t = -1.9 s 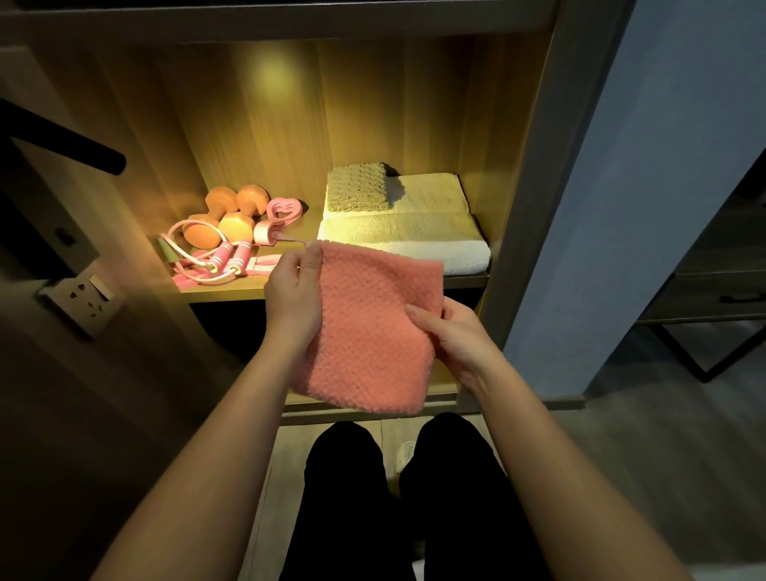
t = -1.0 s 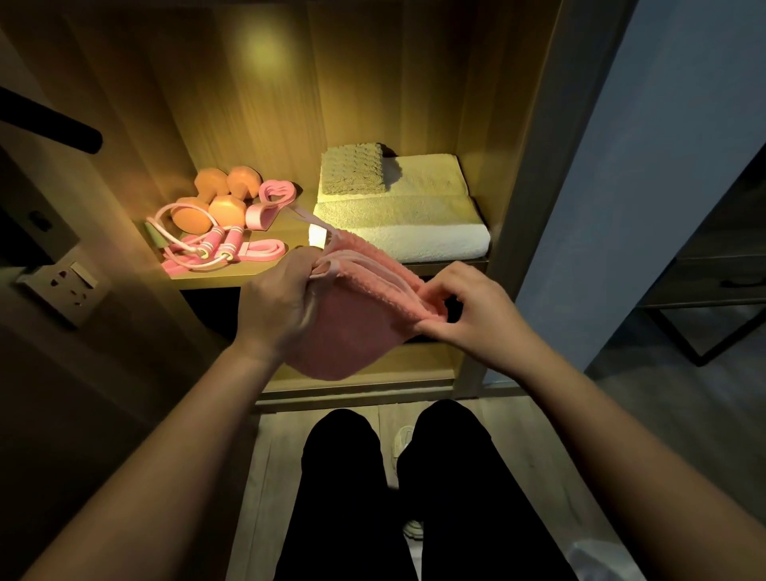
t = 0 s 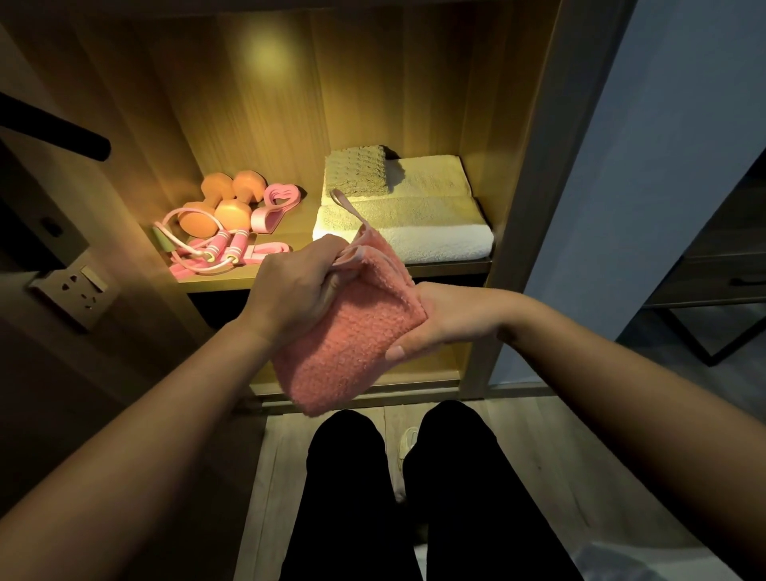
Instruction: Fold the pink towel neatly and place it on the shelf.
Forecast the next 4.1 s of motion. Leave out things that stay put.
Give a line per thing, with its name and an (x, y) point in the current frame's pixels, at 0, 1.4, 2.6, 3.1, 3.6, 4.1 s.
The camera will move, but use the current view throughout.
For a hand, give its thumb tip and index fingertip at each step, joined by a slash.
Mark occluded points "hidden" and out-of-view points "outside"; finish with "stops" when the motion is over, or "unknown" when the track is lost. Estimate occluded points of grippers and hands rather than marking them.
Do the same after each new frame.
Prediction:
pink towel: (356, 326) (375, 315) (386, 327) (379, 307) (388, 287) (404, 249)
left hand: (357, 255)/(345, 250) (331, 259)/(337, 262) (349, 271)/(357, 295) (331, 273)/(321, 282) (345, 278)/(336, 281) (373, 243)/(353, 239)
right hand: (385, 356)/(362, 328) (414, 285)/(406, 281) (417, 301)/(414, 300) (415, 300)/(409, 310) (432, 280)/(433, 299) (447, 238)/(450, 262)

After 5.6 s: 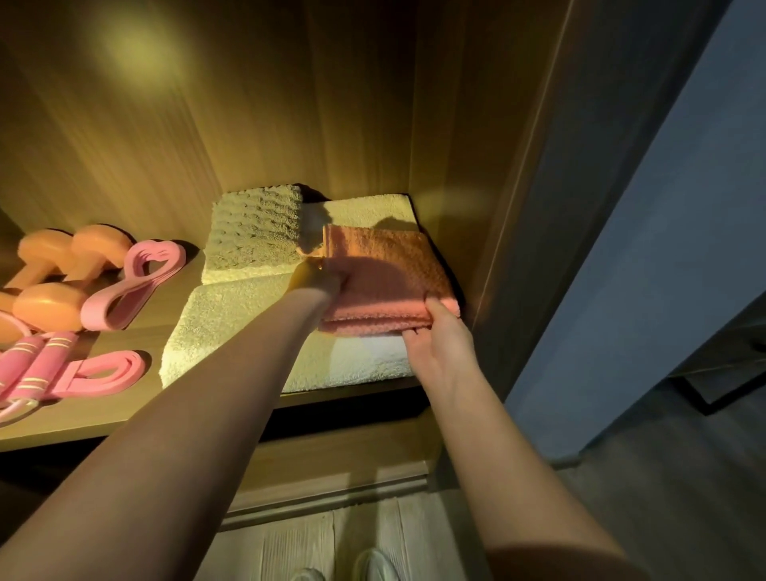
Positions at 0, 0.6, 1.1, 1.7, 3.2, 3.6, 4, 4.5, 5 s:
pink towel: (383, 278) (381, 282) (378, 285) (340, 285) stops
gray-green textured cloth: (255, 228) (255, 228) (255, 228) (255, 228) (257, 225) (254, 216) (232, 236) (246, 282) (254, 284)
left hand: (344, 270)/(335, 269) (365, 266)/(358, 226) (376, 291)/(352, 262) (360, 369)/(347, 292) (232, 250)/(229, 208) (212, 245)/(229, 209) (175, 269)/(189, 219) (195, 323)/(215, 275) (256, 262)/(257, 228)
right hand: (417, 300)/(426, 299) (421, 274)/(424, 242) (386, 290)/(406, 260) (389, 367)/(384, 289) (294, 224)/(295, 232) (264, 216)/(266, 225) (258, 245)/(261, 243) (288, 294)/(287, 287) (337, 255)/(341, 227)

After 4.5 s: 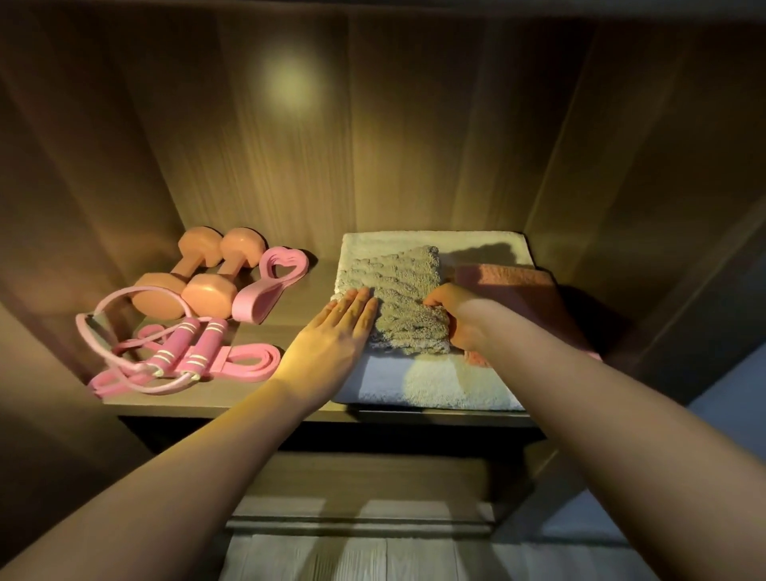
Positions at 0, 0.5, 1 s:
left hand: (351, 332)/(373, 291) (413, 285)/(412, 254) (434, 308)/(419, 271)
right hand: (425, 317)/(425, 310) (477, 287)/(478, 261) (474, 306)/(480, 279)

